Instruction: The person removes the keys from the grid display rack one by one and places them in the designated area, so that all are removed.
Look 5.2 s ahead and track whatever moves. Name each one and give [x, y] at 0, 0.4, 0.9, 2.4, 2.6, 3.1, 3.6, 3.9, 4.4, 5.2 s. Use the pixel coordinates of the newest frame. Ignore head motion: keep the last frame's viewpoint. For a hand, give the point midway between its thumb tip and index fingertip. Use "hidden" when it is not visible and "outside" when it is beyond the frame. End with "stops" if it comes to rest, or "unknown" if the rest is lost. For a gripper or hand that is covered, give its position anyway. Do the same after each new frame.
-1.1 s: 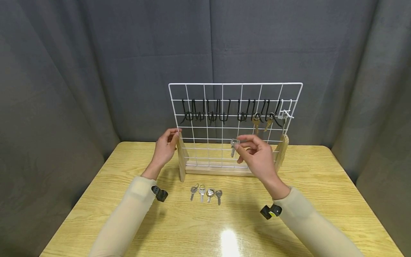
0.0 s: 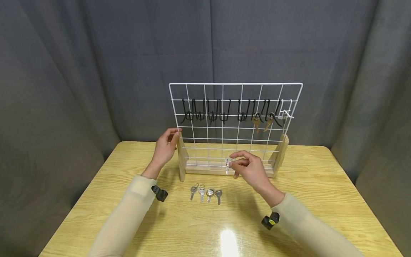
silver key with ring: [228, 165] [227, 171] [226, 179] [227, 195] stops
right hand: [229, 159] [227, 166] [227, 173] [228, 187] [228, 187] [229, 189] [230, 184] [231, 180] [233, 172] [238, 160]

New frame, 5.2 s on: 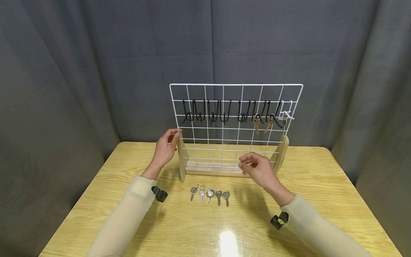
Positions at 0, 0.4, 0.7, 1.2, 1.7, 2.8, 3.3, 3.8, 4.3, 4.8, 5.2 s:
right hand: [238, 161] [242, 154] [244, 149] [249, 140] [255, 132] [256, 125] [255, 125] [255, 125] [254, 124] [255, 126] [257, 131]

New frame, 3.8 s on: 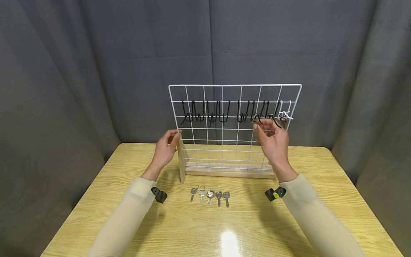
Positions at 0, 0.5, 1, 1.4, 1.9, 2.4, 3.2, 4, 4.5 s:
silver key with ring: [256, 123] [257, 123] [257, 124] [256, 130] [258, 132] [255, 138] [240, 152] [238, 165] [236, 174]
right hand: [254, 125] [253, 124] [254, 127] [256, 131] [257, 132] [255, 135] [242, 148] [238, 159] [236, 167]

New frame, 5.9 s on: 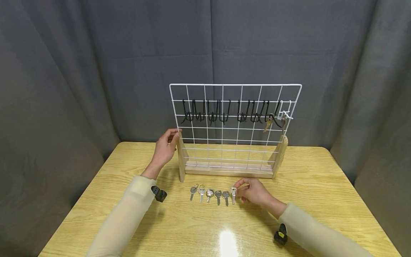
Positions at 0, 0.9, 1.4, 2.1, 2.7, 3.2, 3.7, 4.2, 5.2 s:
right hand: [235, 187] [236, 190] [238, 188] [240, 178] [243, 169] [248, 161] [252, 152] [259, 142] [268, 128]

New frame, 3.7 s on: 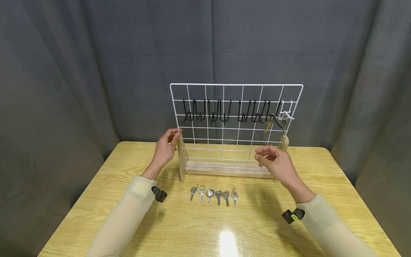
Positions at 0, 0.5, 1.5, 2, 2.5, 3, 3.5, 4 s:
right hand: [253, 153] [259, 143] [269, 128] [269, 126] [267, 126] [264, 128] [264, 130] [266, 126]

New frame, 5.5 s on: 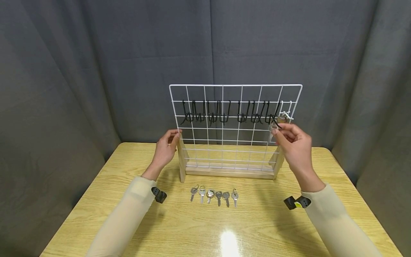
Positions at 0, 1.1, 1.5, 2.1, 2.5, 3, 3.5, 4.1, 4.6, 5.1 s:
silver key with ring: [272, 131] [277, 137] [271, 141] [260, 149] [255, 156] [250, 163] [246, 173] [243, 183] [241, 188] [242, 194]
right hand: [271, 129] [276, 134] [272, 138] [261, 145] [256, 152] [251, 159] [246, 169] [243, 177] [242, 181] [243, 187]

